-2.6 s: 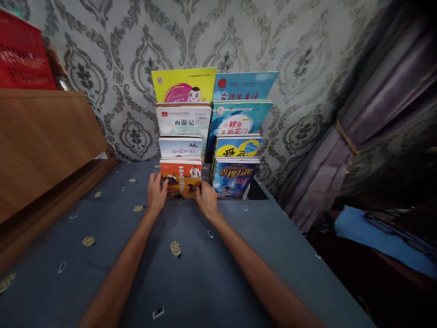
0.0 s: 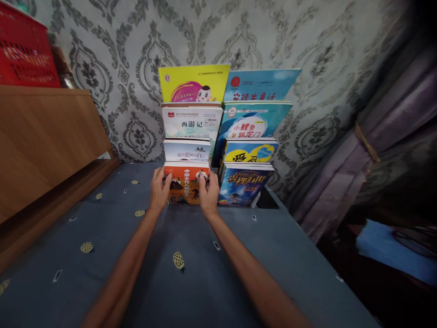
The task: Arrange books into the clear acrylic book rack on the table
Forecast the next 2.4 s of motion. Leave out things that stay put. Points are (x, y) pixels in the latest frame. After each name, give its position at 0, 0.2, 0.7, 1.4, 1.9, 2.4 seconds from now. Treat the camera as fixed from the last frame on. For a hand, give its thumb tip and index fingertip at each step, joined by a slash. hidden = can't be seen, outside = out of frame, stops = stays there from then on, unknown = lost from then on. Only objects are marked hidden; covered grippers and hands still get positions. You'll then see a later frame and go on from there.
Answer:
left hand: (170, 173)/(172, 168) (170, 173)/(171, 167) (169, 173)/(168, 164) (161, 175)/(160, 171) (199, 195)/(203, 184) (229, 184)/(221, 165)
right hand: (202, 175)/(201, 168) (202, 175)/(200, 168) (206, 170)/(204, 162) (207, 178)/(216, 159) (278, 183)/(286, 161) (262, 182)/(267, 173)

